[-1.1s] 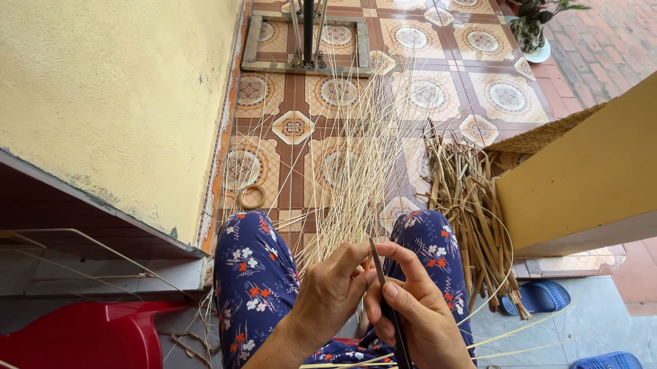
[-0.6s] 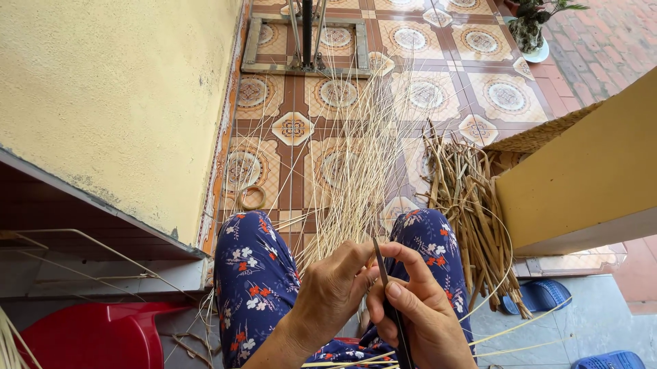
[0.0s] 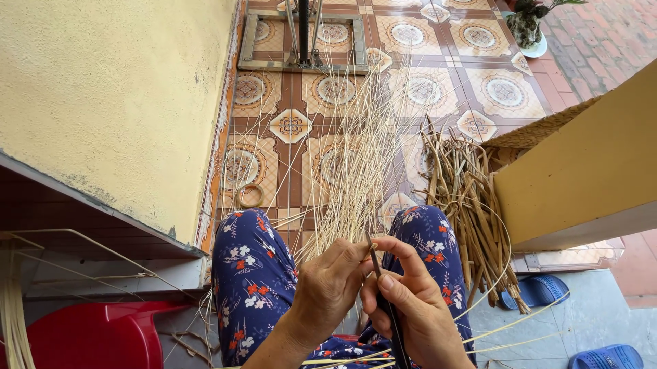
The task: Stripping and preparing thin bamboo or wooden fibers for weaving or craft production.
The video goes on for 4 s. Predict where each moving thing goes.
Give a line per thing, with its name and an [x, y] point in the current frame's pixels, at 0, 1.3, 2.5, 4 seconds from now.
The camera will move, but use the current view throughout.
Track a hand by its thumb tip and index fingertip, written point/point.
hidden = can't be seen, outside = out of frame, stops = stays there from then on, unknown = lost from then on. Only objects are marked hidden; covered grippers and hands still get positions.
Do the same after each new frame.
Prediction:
small knife with dark handle: [386, 297] [365, 272] [359, 271] [358, 278]
long thin pale bamboo strip: [369, 251] [339, 256] [362, 264] [358, 279]
left hand: [370, 263]/[375, 241] [330, 253]/[334, 234] [343, 334]/[344, 346] [349, 300]/[348, 299]
right hand: [387, 275]/[376, 243] [365, 279]/[361, 253] [364, 285]/[363, 260] [362, 291]/[368, 251]

